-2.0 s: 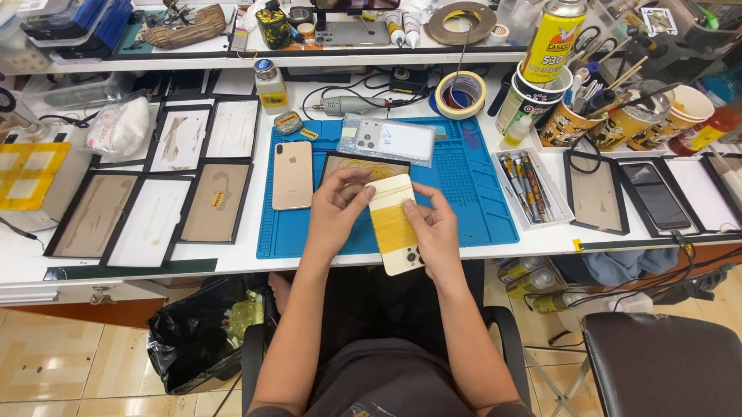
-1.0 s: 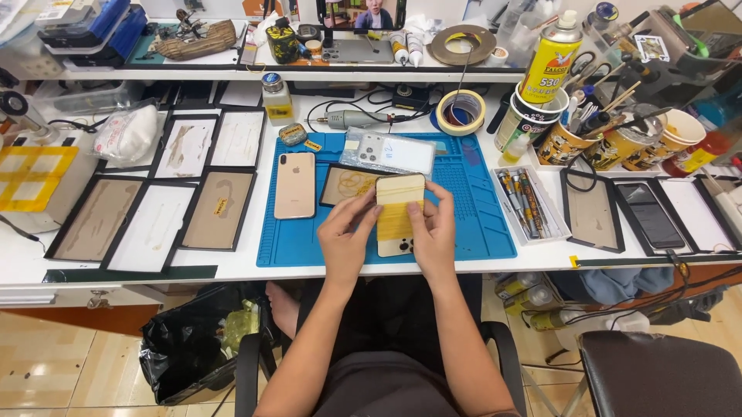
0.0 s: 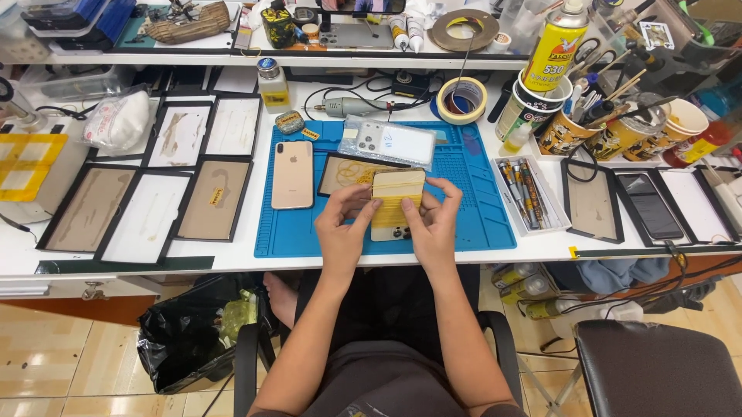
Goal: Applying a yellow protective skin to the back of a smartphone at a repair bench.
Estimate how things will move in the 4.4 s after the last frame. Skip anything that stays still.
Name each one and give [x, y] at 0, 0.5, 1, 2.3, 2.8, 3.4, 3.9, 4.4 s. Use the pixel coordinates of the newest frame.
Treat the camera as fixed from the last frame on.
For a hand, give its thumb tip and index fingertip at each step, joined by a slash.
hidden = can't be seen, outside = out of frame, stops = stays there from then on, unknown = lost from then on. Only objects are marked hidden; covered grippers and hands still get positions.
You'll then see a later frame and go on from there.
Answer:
left hand: [380, 199]/[368, 182] [380, 198]/[366, 182] [378, 197]/[367, 184] [375, 195]/[367, 185] [376, 195]/[366, 190] [376, 193]/[365, 192] [368, 188]/[370, 188] [379, 192]/[379, 197]
right hand: [407, 200]/[427, 181] [407, 200]/[425, 181] [407, 201]/[427, 178] [405, 200]/[423, 186] [404, 200]/[422, 188] [403, 201]/[420, 190] [399, 202]/[406, 189] [398, 203]/[402, 193]

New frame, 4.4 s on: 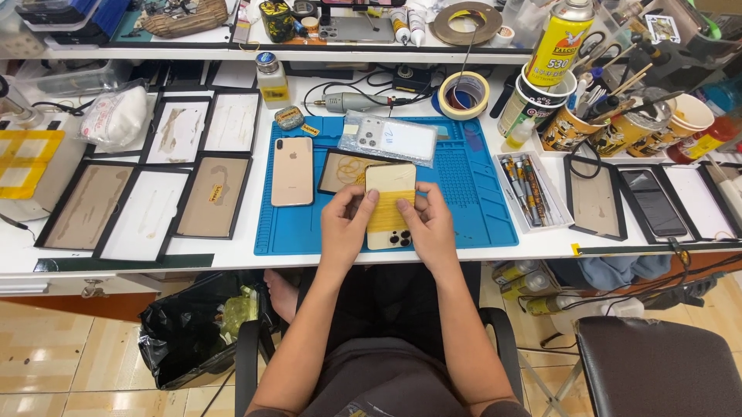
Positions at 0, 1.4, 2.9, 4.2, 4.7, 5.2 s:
left hand: [379, 188]/[379, 193] [386, 192]/[377, 180] [386, 199]/[374, 174] [384, 194]/[380, 175] [396, 203]/[382, 176] [396, 205]/[382, 177]
right hand: [398, 199]/[402, 189] [387, 206]/[383, 203] [393, 198]/[389, 201] [399, 196]/[394, 201] stops

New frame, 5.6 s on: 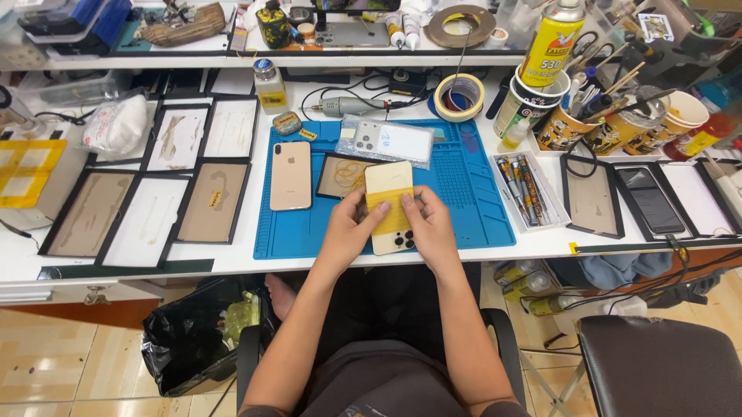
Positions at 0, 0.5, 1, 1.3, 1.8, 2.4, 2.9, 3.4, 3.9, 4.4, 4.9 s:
gold smartphone wrapped in yellow rubber bands: [392, 207] [402, 204] [402, 178] [407, 129] [417, 134] [405, 147] [403, 152] [396, 162] [388, 194] [393, 168] [408, 146]
yellow rubber band: hidden hidden hidden hidden hidden hidden [355, 175] [354, 174] [353, 151] [368, 142] [366, 157]
left hand: [392, 203]/[384, 184] [365, 180]/[366, 166] [370, 181]/[368, 177] [362, 163]/[363, 164] [355, 209]/[353, 190] [354, 207]/[356, 199] [355, 177]/[358, 174] [352, 175]/[356, 168] [349, 151]/[355, 144] [355, 154]/[356, 152] [353, 154]/[338, 174]
right hand: [405, 192]/[396, 197] [421, 191]/[416, 179] [417, 141]/[409, 146] [417, 98]/[410, 102] [429, 102]/[421, 108] [409, 117]/[405, 122] [406, 122]/[401, 126] [393, 132]/[389, 138] [367, 167]/[354, 148] [384, 138]/[381, 136] [409, 114]/[405, 122]

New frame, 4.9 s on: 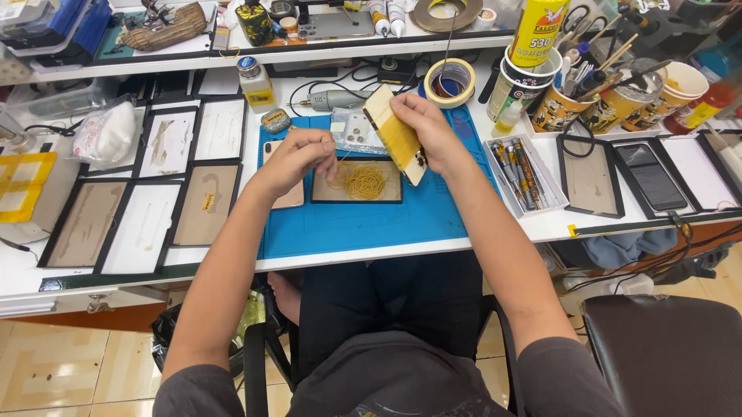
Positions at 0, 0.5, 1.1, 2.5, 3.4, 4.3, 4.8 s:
gold smartphone wrapped in yellow rubber bands: [395, 134] [381, 178] [376, 158] [382, 131] stops
yellow rubber band: [351, 148] [354, 153] [361, 131] [369, 105] [373, 105] [373, 112] hidden
left hand: [337, 146]/[323, 167] [353, 149]/[360, 145] [354, 149]/[359, 121] [343, 138]/[340, 113] [340, 143]/[345, 117] [342, 149]/[349, 123] [344, 151]/[351, 126]
right hand: [393, 102]/[391, 110] [358, 155]/[357, 154] [365, 125]/[360, 115] [386, 104]/[396, 91] [391, 101]/[405, 96] stops

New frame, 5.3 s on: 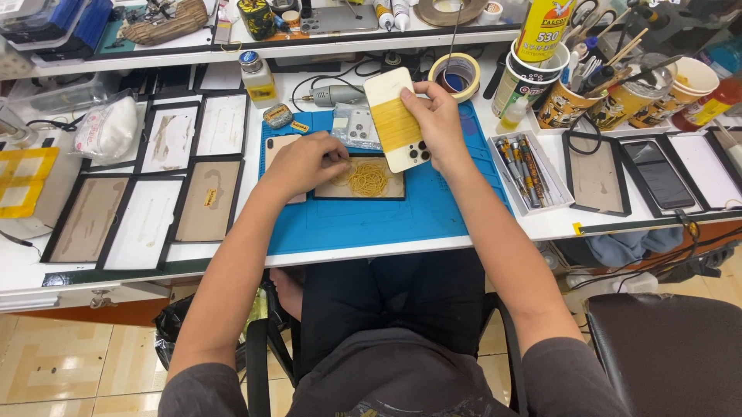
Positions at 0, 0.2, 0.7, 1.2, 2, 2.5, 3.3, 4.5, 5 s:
gold smartphone wrapped in yellow rubber bands: [398, 120] [396, 124] [384, 140] [383, 164] [385, 158] [384, 183] [399, 133] [381, 168] [373, 155]
yellow rubber band: hidden hidden [348, 166] [339, 160] [343, 151] [349, 144] [356, 141] [361, 140] [353, 127]
left hand: [343, 167]/[346, 158] [343, 173]/[345, 162] [346, 165]/[346, 159] [340, 158]/[345, 147] [341, 153]/[348, 146] [342, 150]/[350, 140] [344, 148]/[342, 167] [359, 155]/[359, 136] [350, 143]/[342, 113]
right hand: [405, 91]/[406, 90] [404, 94]/[402, 95] [384, 110]/[385, 112] [369, 133]/[369, 134] [374, 129]/[373, 128] [362, 159]/[351, 140] [399, 99]/[395, 107] [364, 138]/[364, 134] [370, 124]/[370, 120]

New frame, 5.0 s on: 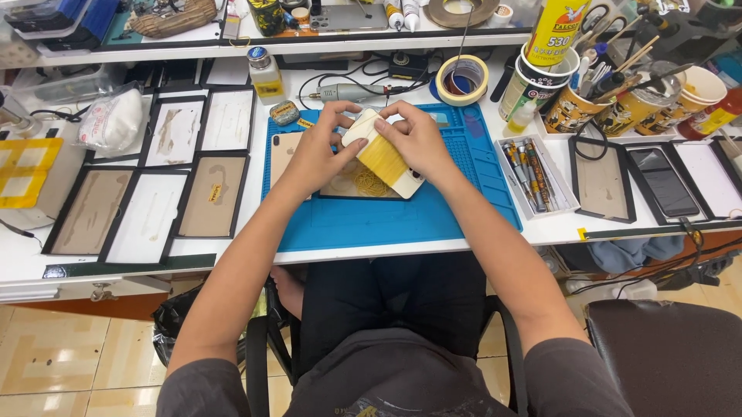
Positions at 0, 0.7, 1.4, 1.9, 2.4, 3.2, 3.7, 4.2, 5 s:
gold smartphone wrapped in yellow rubber bands: [381, 154] [377, 144] [360, 146] stops
left hand: [359, 141]/[353, 111] [350, 128]/[336, 95] [334, 111]/[322, 98] [335, 117]/[323, 95] [336, 120]/[326, 101] [338, 126]/[329, 102] [341, 130]/[331, 100] [333, 124]/[329, 103] [337, 133]/[334, 103]
right hand: [379, 122]/[379, 119] [378, 122]/[382, 98] [369, 133]/[381, 109] [373, 131]/[384, 107] [374, 130]/[383, 108] [374, 129]/[382, 113] [374, 129]/[381, 116] [373, 129]/[382, 118] [374, 132]/[383, 126]

